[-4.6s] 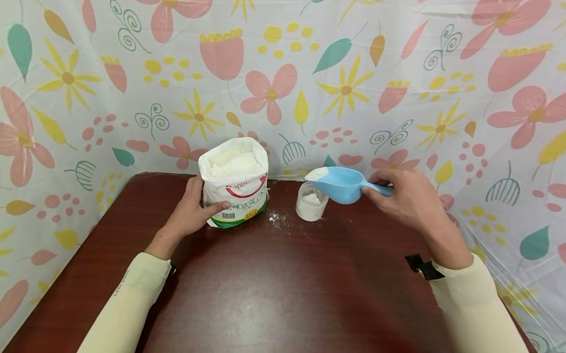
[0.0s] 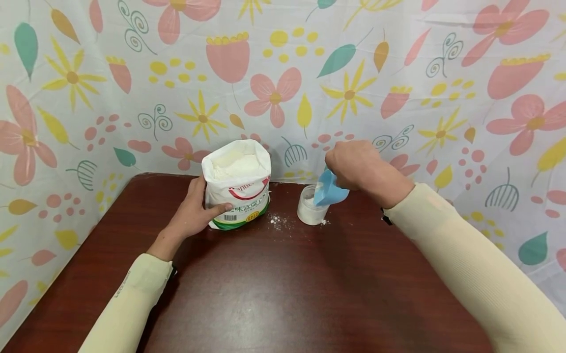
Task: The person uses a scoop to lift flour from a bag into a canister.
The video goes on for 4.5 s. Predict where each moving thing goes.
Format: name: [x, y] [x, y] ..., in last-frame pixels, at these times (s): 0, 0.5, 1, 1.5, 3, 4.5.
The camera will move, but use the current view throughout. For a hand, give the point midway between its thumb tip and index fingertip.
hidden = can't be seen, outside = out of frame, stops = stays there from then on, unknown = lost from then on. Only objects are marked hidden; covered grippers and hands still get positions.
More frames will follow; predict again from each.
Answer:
light blue plastic scoop: [330, 188] [331, 191] [331, 189] [331, 188] [334, 188] [307, 158]
right hand: [353, 175] [355, 176] [354, 178] [356, 177] [360, 180] [339, 153]

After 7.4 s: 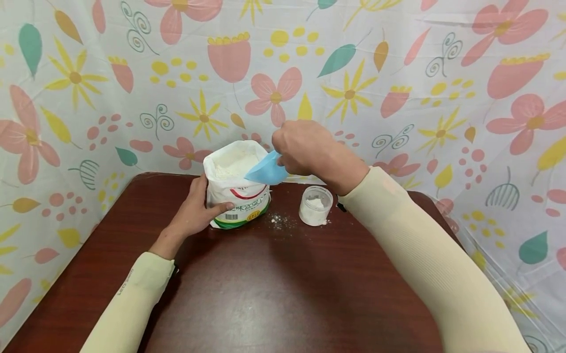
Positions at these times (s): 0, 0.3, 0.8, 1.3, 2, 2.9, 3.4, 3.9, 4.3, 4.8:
light blue plastic scoop: [269, 170] [269, 169] [263, 169] [262, 168] [262, 168] [257, 167] [255, 166] [252, 166] stops
right hand: [297, 158] [296, 159] [290, 157] [289, 155] [285, 156] [280, 157] [272, 153] [276, 158] stops

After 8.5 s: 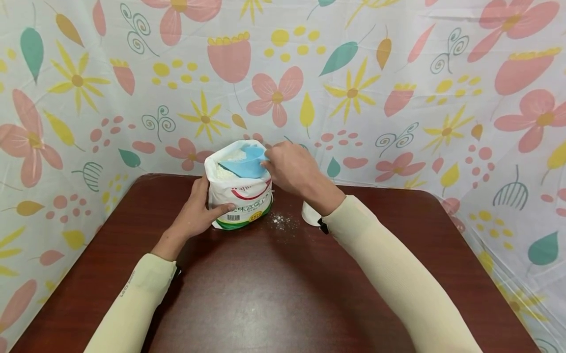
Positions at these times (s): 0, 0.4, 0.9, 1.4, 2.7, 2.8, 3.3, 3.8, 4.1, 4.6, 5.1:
light blue plastic scoop: [249, 163] [249, 163] [250, 163] [254, 162] [274, 159] [277, 159] [293, 159] [318, 163] [329, 164] [341, 171] [348, 181]
right hand: [276, 166] [277, 166] [279, 166] [287, 168] [309, 166] [311, 166] [331, 167] [353, 174] [361, 170] [374, 178] [382, 193]

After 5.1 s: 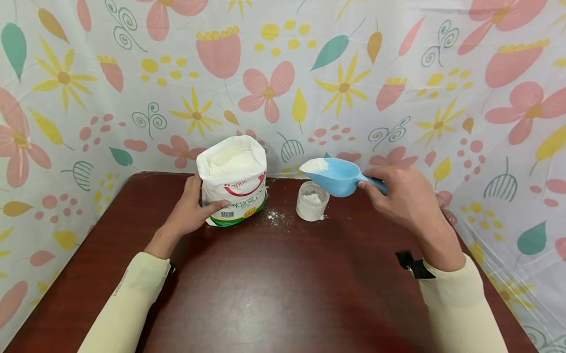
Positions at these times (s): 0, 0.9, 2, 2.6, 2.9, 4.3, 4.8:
light blue plastic scoop: [340, 176] [344, 188] [344, 194] [341, 193] [339, 191] [335, 188] [334, 188]
right hand: [374, 188] [375, 193] [373, 194] [366, 190] [366, 188] [358, 181] [357, 182]

